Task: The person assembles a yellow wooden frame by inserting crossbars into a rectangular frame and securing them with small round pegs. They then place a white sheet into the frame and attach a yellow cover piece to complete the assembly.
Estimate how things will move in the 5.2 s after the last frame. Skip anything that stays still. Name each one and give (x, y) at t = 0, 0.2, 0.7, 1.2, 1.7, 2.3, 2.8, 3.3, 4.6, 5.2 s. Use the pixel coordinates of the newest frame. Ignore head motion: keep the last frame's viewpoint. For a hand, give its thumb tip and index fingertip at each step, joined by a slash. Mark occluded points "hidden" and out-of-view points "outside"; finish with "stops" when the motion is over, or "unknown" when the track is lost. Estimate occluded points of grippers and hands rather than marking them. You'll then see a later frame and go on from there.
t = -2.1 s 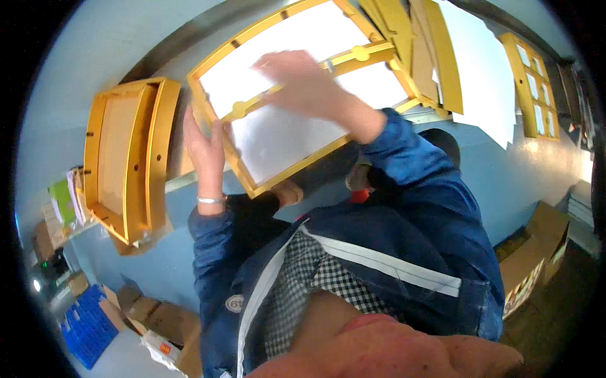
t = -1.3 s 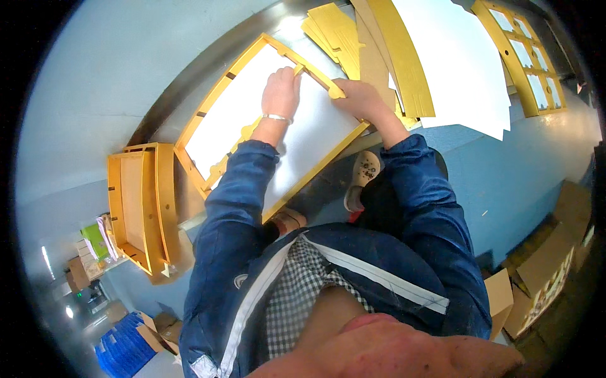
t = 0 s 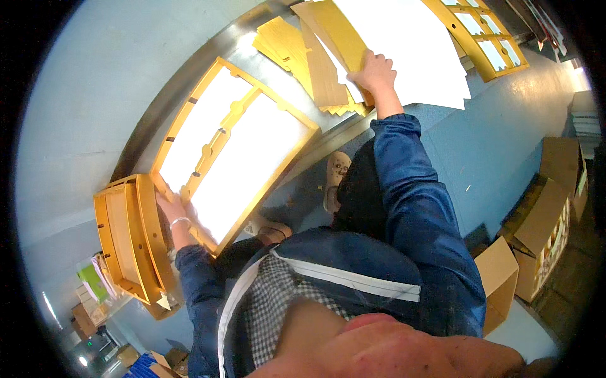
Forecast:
yellow tray frame with white base: (230, 151) (229, 154) (223, 164) (232, 150) (221, 163) stops
gold notched crossbar strip: hidden hidden (325, 66) (327, 33) (208, 173) (184, 207) (196, 205) (199, 183) (238, 149) (220, 213)
gold notched crossbar strip: hidden hidden hidden (328, 36) (199, 191) (203, 204) (208, 218) (230, 197) (226, 159) (209, 233)
left hand: (172, 193)/(157, 192) (177, 203)/(165, 200) (174, 216)/(166, 212) (178, 202)/(172, 199) (193, 184)/(209, 158) (199, 216)/(203, 204) (203, 215)/(201, 210) (200, 228)/(199, 219) (245, 234)/(211, 205) (237, 231)/(224, 195)
right hand: (349, 74)/(368, 56) (346, 73)/(365, 51) (312, 93)/(327, 71) (351, 61)/(351, 52) (268, 194)/(260, 175) (247, 203)/(246, 185) (248, 211)/(246, 197) (261, 193)/(263, 177) (283, 169)/(280, 151) (271, 241)/(239, 203)

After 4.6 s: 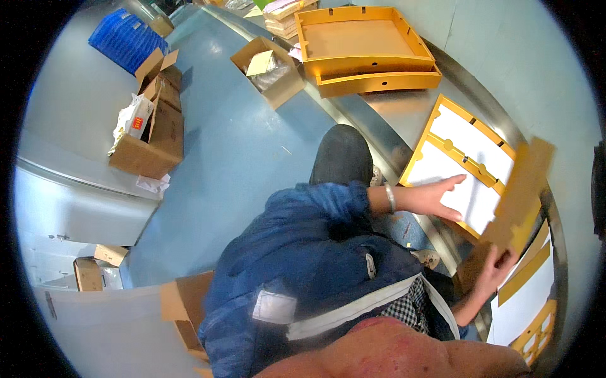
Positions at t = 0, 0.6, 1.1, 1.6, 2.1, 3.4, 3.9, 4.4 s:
yellow tray frame with white base: (464, 165) (464, 165) (464, 165) (463, 174) (449, 168) (467, 180) stops
gold notched crossbar strip: (507, 213) (466, 193) (451, 163) (497, 237) (513, 207) (507, 177) (470, 164) (479, 194)
gold notched crossbar strip: (513, 213) (469, 194) (517, 240) (511, 242) (514, 213) (505, 172) (499, 173) (499, 173)
left hand: (455, 219)/(462, 178) (470, 220)/(474, 196) (455, 187)/(458, 185) (455, 130)/(448, 111) (401, 159)/(397, 164) (434, 197)/(437, 189) (450, 197)/(460, 187) (443, 216)/(452, 209)
right hand: (495, 247)/(503, 243) (438, 237)/(471, 210) (508, 242)/(515, 234) (491, 251)/(496, 245) (512, 217)/(524, 214) (496, 188)/(518, 173) (475, 201)/(477, 188) (506, 199)/(503, 187)

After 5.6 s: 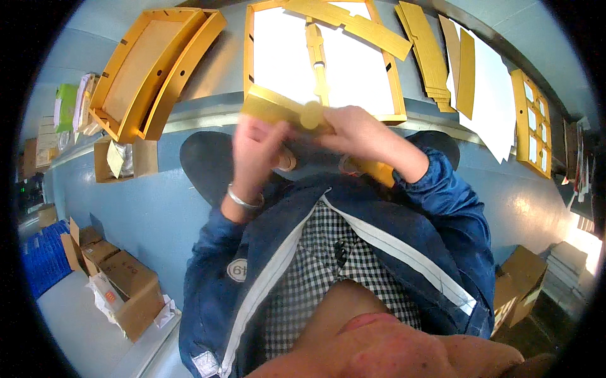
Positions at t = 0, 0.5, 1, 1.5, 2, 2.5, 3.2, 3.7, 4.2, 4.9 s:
yellow tray frame with white base: (322, 61) (322, 61) (322, 61) (322, 61) (311, 54) (315, 60) (307, 76) stops
gold notched crossbar strip: (327, 125) (313, 101) (330, 108) (315, 110) (328, 65) (325, 68) (302, 80) stops
left hand: (280, 123)/(264, 104) (265, 122)/(257, 118) (257, 133)/(258, 122) (260, 128)/(260, 118) (259, 82)/(250, 61) (257, 91)/(253, 82) (294, 93)/(286, 96) (295, 87)/(289, 89) stops
right hand: (321, 140)/(328, 124) (340, 112)/(328, 58) (361, 111)/(360, 95) (377, 111)/(373, 93) (279, 71)/(286, 70) (275, 75)/(279, 74) (313, 87)/(323, 83) (311, 82)/(312, 75) (310, 89)/(309, 86) (310, 88)/(308, 85)

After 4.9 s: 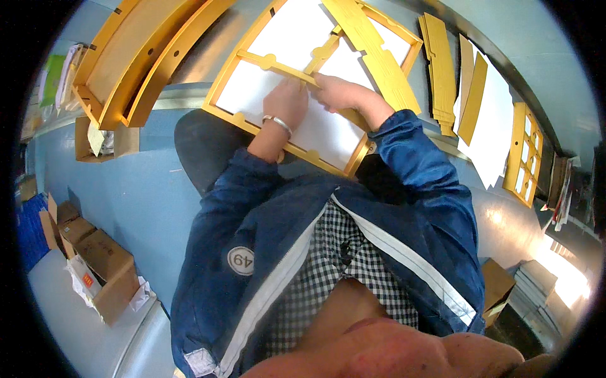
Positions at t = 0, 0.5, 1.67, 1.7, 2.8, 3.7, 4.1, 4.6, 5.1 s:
yellow tray frame with white base: (314, 78) (314, 78) (318, 69) (318, 69) (309, 69) (327, 72) stops
gold notched crossbar strip: (306, 77) (308, 77) (308, 81) (307, 81) (303, 80) (320, 86) stops
gold notched crossbar strip: (376, 53) (376, 53) (376, 53) (376, 53) (376, 53) (378, 37) (382, 69) (386, 77) (394, 113)
left hand: (304, 88)/(297, 88) (307, 87)/(294, 76) (356, 113)/(358, 109) (356, 112)/(358, 109) (359, 113)/(361, 108) (338, 89)/(329, 55) (360, 83)/(362, 73) (356, 114)/(361, 102) (364, 66)/(372, 48)
right hand: (317, 91)/(315, 86) (321, 91)/(327, 77) (351, 139)/(371, 118) (351, 139)/(370, 118) (351, 140)/(368, 120) (386, 59)/(405, 42) (389, 66)/(378, 57) (414, 79)/(400, 62) (426, 81)/(398, 63)

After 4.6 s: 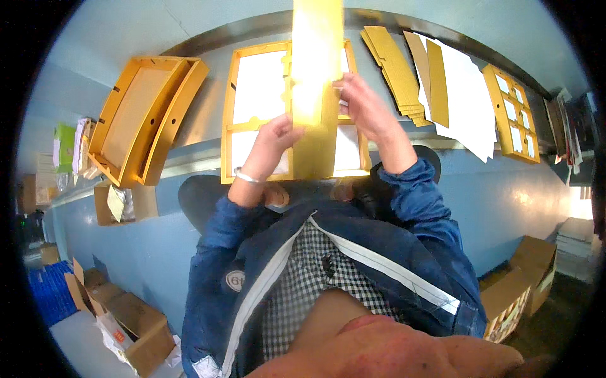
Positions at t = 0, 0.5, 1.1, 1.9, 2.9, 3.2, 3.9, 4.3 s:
gold notched crossbar strip: (316, 90) (322, 110) (303, 102) (306, 124) (307, 126) (303, 116) (303, 70) (297, 74)
left hand: (308, 128)/(313, 119) (289, 88)/(295, 73) (288, 96)/(276, 71) (266, 142)/(258, 133) (252, 143)/(248, 135) (249, 133)/(250, 124) (237, 93)/(234, 91) (236, 93)/(233, 90)
right hand: (343, 82)/(331, 75) (338, 77)/(317, 75) (290, 113)/(302, 65) (335, 130)/(325, 98) (370, 120)/(376, 110) (351, 119)/(342, 94) (255, 83)/(257, 81) (249, 86)/(252, 82)

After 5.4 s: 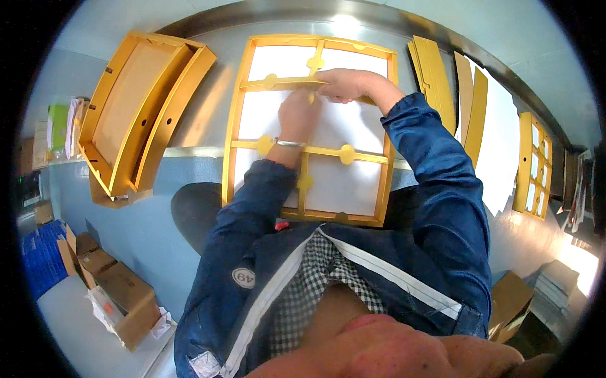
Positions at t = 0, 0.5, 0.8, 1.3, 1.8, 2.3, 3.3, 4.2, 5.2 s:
yellow tray frame with white base: (311, 128) (311, 128) (311, 128) (311, 128) (311, 128) (311, 128) (321, 120) (316, 126) (310, 127)
left hand: (317, 98)/(310, 100) (321, 97)/(312, 98) (316, 95)/(307, 98) (316, 96)/(305, 99) (318, 99)/(308, 103) (316, 97)/(304, 102) (377, 100)/(377, 96) (370, 95)/(368, 94) (377, 101)/(378, 87)
right hand: (320, 89)/(326, 91) (325, 91)/(328, 93) (325, 86)/(325, 81) (329, 90)/(323, 84) (329, 99)/(322, 93) (326, 88)/(325, 82) (382, 129)/(390, 107) (379, 128)/(388, 106) (382, 126)/(393, 102)

